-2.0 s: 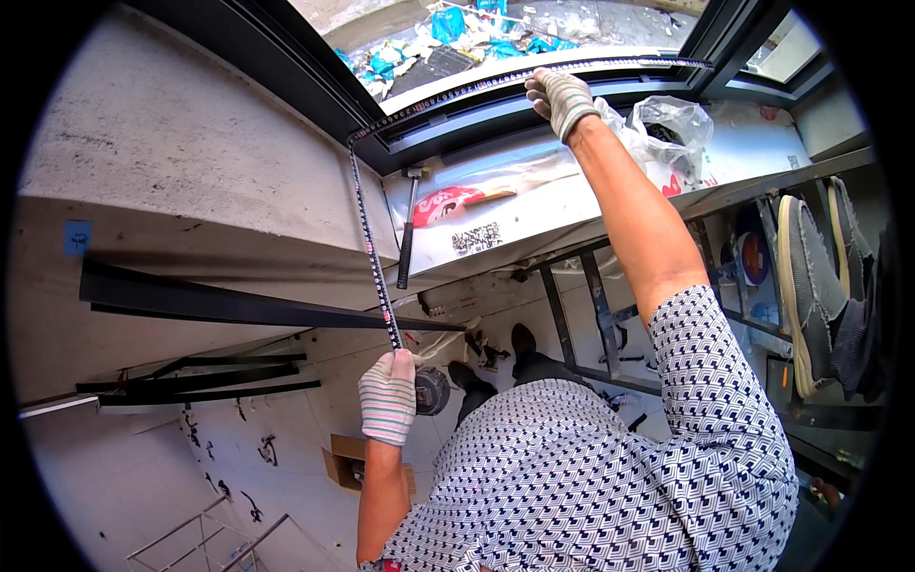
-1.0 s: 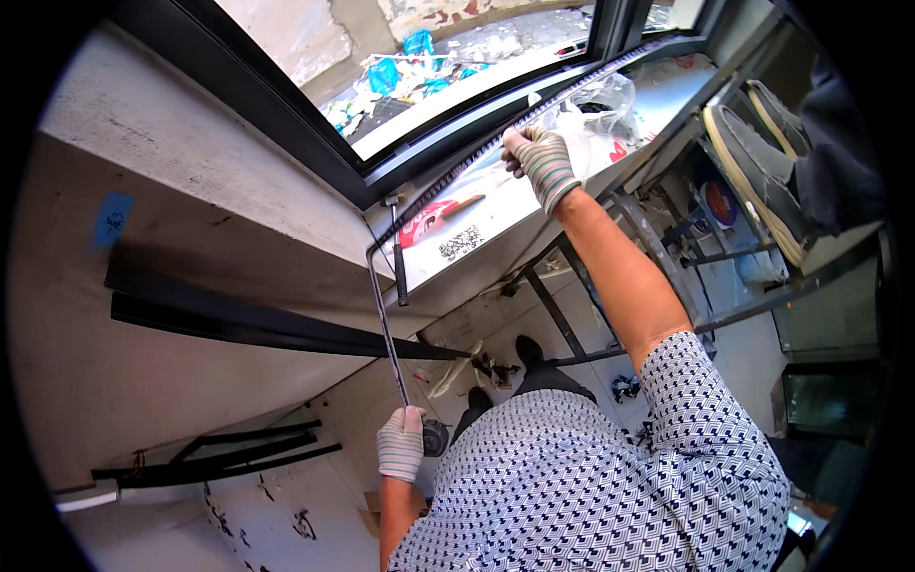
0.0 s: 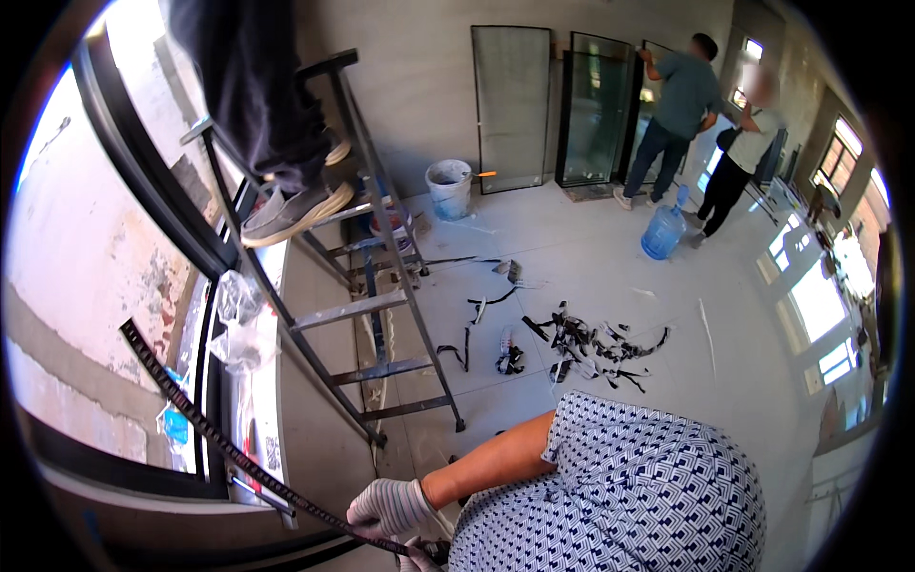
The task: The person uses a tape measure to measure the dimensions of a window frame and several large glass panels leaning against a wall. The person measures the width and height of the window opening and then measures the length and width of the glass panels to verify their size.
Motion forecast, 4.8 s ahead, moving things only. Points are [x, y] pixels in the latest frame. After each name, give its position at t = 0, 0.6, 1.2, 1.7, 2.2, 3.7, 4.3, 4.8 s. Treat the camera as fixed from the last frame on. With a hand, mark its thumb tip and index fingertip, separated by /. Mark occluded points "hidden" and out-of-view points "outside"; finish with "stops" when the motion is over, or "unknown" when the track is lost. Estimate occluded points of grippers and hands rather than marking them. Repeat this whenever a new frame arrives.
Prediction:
black tape measure: [265, 479] [346, 390] [467, 284] [493, 242] [518, 206] [586, 97] [597, 66] [623, 71]
left hand: [414, 534]/[423, 526] [453, 385]/[458, 382] [532, 274]/[532, 280] [535, 231]/[538, 241] [544, 196]/[546, 206] [564, 74]/[564, 78] [575, 61]/[574, 64] [603, 64]/[604, 67]
right hand: [362, 519]/[371, 514] [458, 408]/[427, 387] [553, 317]/[547, 321] [580, 315]/[578, 316] [606, 276]/[605, 277] [630, 161]/[628, 165] [618, 113]/[616, 115] [628, 111]/[626, 113]

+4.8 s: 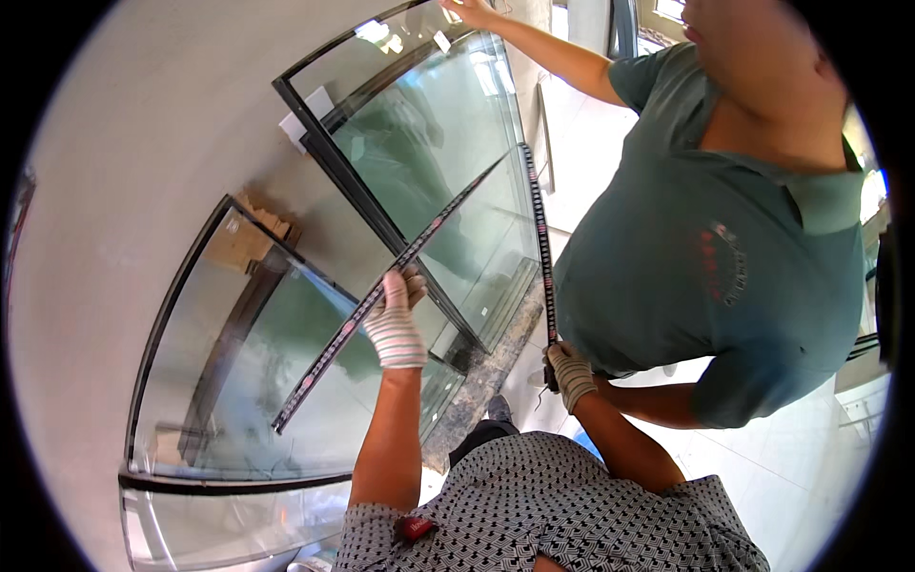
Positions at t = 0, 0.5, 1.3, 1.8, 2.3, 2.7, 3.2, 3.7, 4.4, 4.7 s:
black tape measure: [469, 189] [510, 135] [490, 113] [488, 105] [496, 98] [496, 98] [480, 114] [475, 129] [475, 125] [483, 111]
left hand: [391, 274]/[400, 270] [468, 156]/[475, 160] [450, 143]/[458, 148] [442, 144]/[450, 149] [440, 142]/[448, 149] [439, 145]/[447, 149] [445, 147]/[451, 151] [449, 145]/[459, 152] [449, 146]/[457, 152] [442, 150]/[449, 155]
right hand: [551, 346]/[544, 353] [577, 288]/[572, 294] [564, 234]/[562, 243] [585, 206]/[585, 213] [592, 201]/[594, 207] [592, 202]/[594, 208] [593, 206]/[597, 217] [599, 210]/[604, 215] [600, 214]/[601, 223] [596, 213]/[596, 220]

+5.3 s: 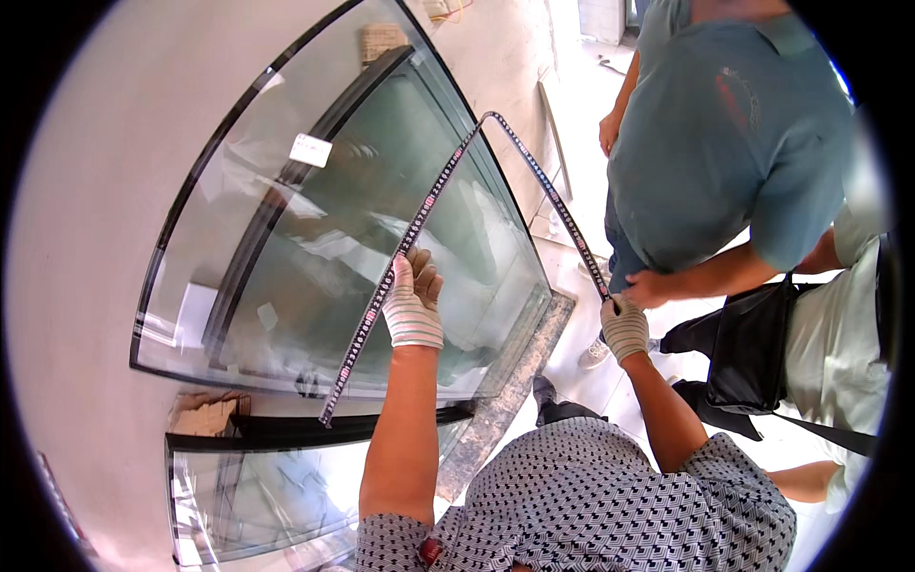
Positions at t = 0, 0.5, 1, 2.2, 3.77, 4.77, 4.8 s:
black tape measure: [452, 163] [451, 337] [450, 473] [478, 499] outside outside outside
left hand: [397, 260]/[411, 254] [425, 435]/[436, 426] [476, 547]/[482, 538] [534, 566]/[541, 557] outside outside outside
right hand: [610, 301]/[611, 305] [616, 367]/[619, 367] [581, 382]/[586, 379] [518, 452]/[519, 445] outside outside outside

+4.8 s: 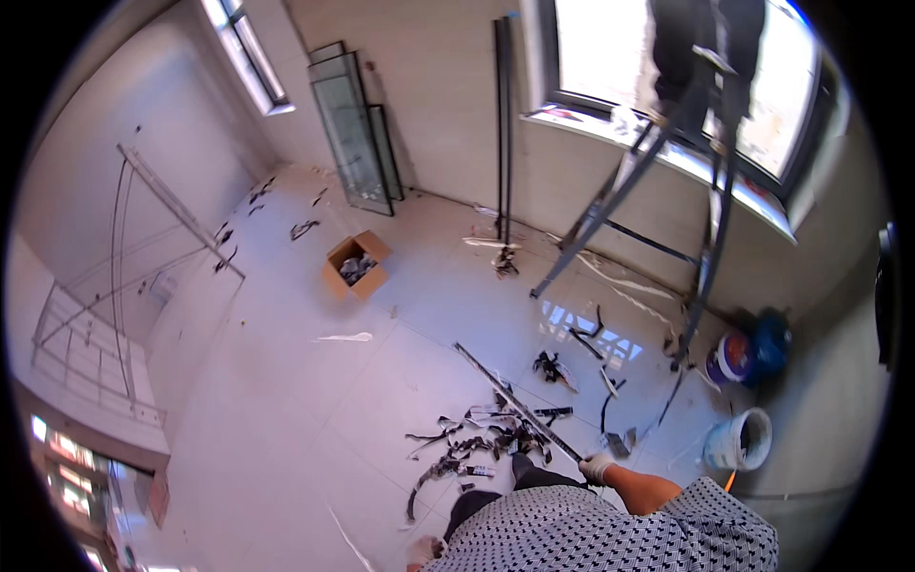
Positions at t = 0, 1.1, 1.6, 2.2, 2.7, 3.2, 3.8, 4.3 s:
black tape measure: [522, 406] [460, 238] [466, 190] [435, 185] [440, 166] [465, 214] [460, 195] [446, 174]
left hand: [427, 525]/[438, 530] [374, 255]/[380, 261] [386, 281]/[388, 287] [377, 217]/[377, 219] [450, 149]/[453, 153] [455, 160]/[456, 169] [407, 199]/[408, 207] [392, 210]/[392, 215]
right hand: [582, 465]/[582, 469] [497, 284]/[501, 292] [497, 214]/[500, 220] [451, 210]/[455, 216] [446, 199]/[450, 206] [459, 249]/[463, 257] [464, 232]/[469, 239] [457, 198]/[461, 205]

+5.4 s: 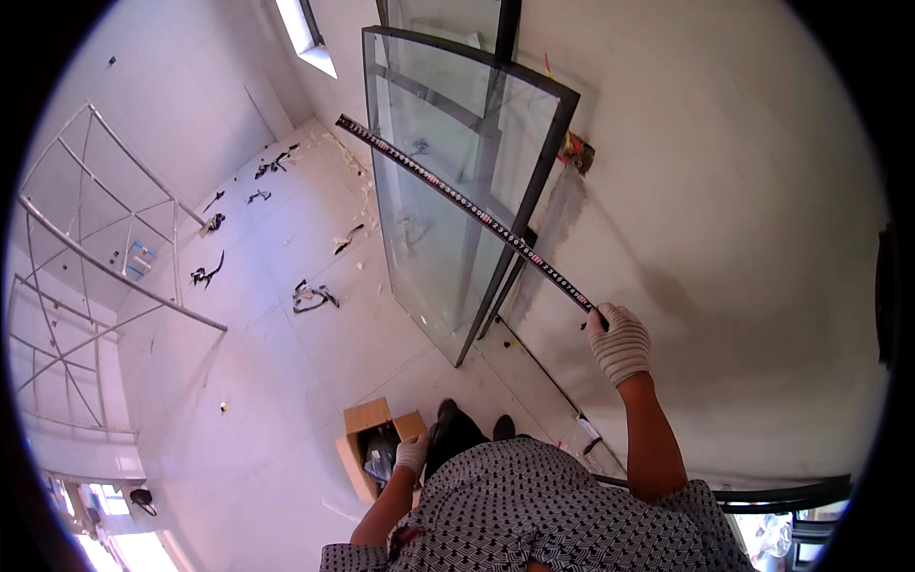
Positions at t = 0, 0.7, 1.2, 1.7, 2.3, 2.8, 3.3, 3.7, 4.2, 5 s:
black tape measure: [479, 214] [463, 148] [463, 142] [453, 141] [469, 151] [471, 154] [475, 155] [478, 156] [475, 150] [472, 151]
left hand: [422, 434]/[427, 441] [402, 190]/[409, 191] [406, 125]/[392, 111] [415, 121]/[399, 107] [414, 122]/[399, 110] [411, 120]/[396, 109] [414, 120]/[400, 109] [415, 121]/[402, 112] [412, 130]/[399, 121] [415, 245]/[412, 243]
right hand: [595, 315]/[601, 317] [561, 228]/[571, 229] [552, 205]/[564, 212] [545, 211]/[556, 220] [561, 215]/[571, 225] stops

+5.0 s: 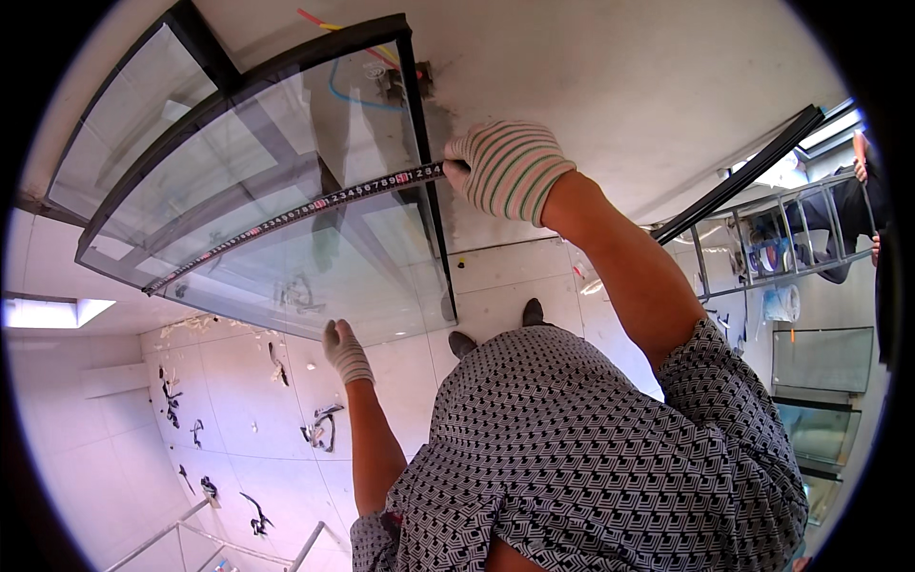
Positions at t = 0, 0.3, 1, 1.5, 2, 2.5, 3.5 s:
left hand: [341, 319]/[333, 319] [378, 354]/[377, 356] [407, 374]/[407, 378] [414, 382]/[417, 385] [424, 378]/[426, 381] [427, 383]/[429, 384] [432, 384]/[435, 386]

